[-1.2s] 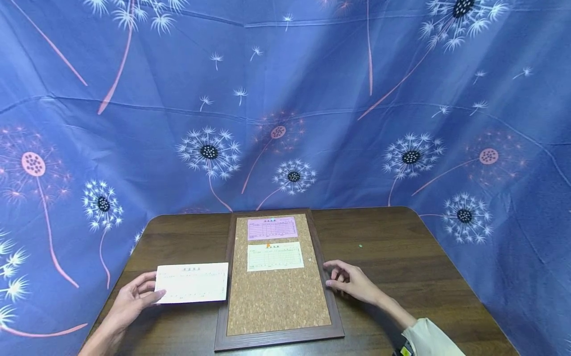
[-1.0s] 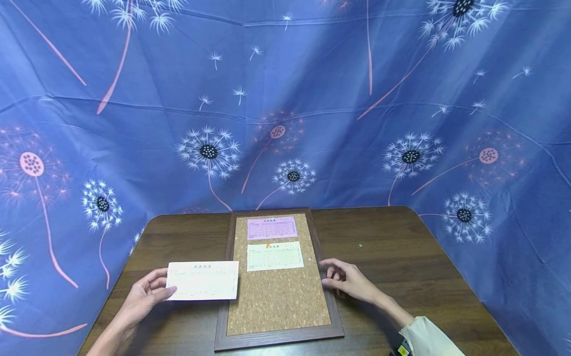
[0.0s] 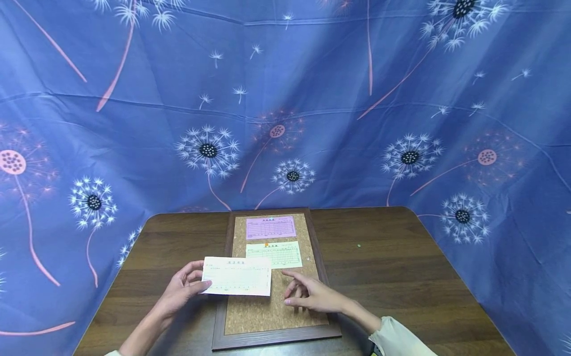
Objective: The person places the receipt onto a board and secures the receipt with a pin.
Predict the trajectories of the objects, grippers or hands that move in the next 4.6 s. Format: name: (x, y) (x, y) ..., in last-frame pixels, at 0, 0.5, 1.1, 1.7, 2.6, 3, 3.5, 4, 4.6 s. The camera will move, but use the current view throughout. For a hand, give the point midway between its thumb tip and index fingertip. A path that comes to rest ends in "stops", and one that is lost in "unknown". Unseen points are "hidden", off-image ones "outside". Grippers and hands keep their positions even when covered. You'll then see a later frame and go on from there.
white paper receipt: (236, 276) (245, 279) (252, 282) (257, 286) (267, 285) (272, 288) (274, 291) stops
left hand: (212, 275) (221, 278) (229, 282) (232, 287) (241, 288) (246, 289) (248, 291) stops
right hand: (287, 289) (280, 286) (283, 283) (290, 282) (300, 282) (304, 282) (304, 284) (305, 285) (305, 290)

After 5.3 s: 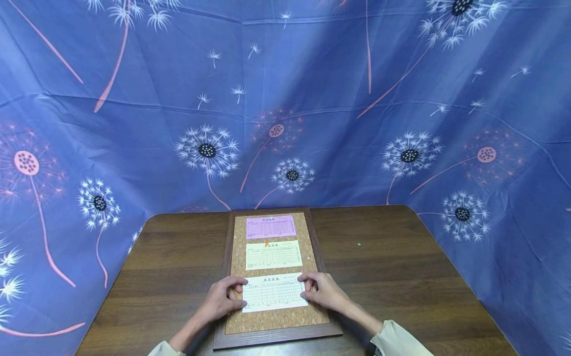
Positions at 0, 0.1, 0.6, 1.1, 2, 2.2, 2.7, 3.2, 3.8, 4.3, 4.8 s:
right hand: (305, 291) (305, 290) (322, 269) (351, 248) (366, 247) (365, 247) (365, 247) (365, 247) (368, 250) (368, 250) (358, 247)

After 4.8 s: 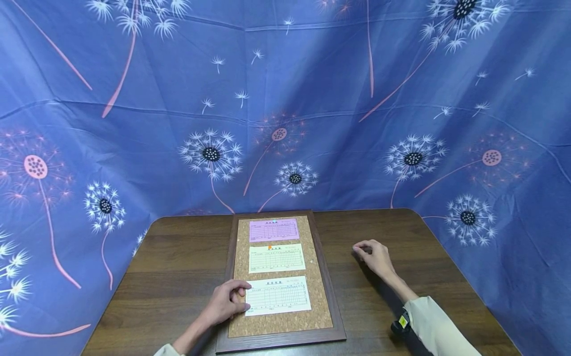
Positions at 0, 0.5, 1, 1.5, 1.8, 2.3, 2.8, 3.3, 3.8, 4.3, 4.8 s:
green push pin: hidden hidden hidden hidden (283, 289) (283, 289) (283, 289) (281, 285) (273, 281) stops
right hand: (362, 251) (342, 254) (318, 265) (293, 289) (288, 293) (289, 292) (288, 292) (286, 287) (277, 281) stops

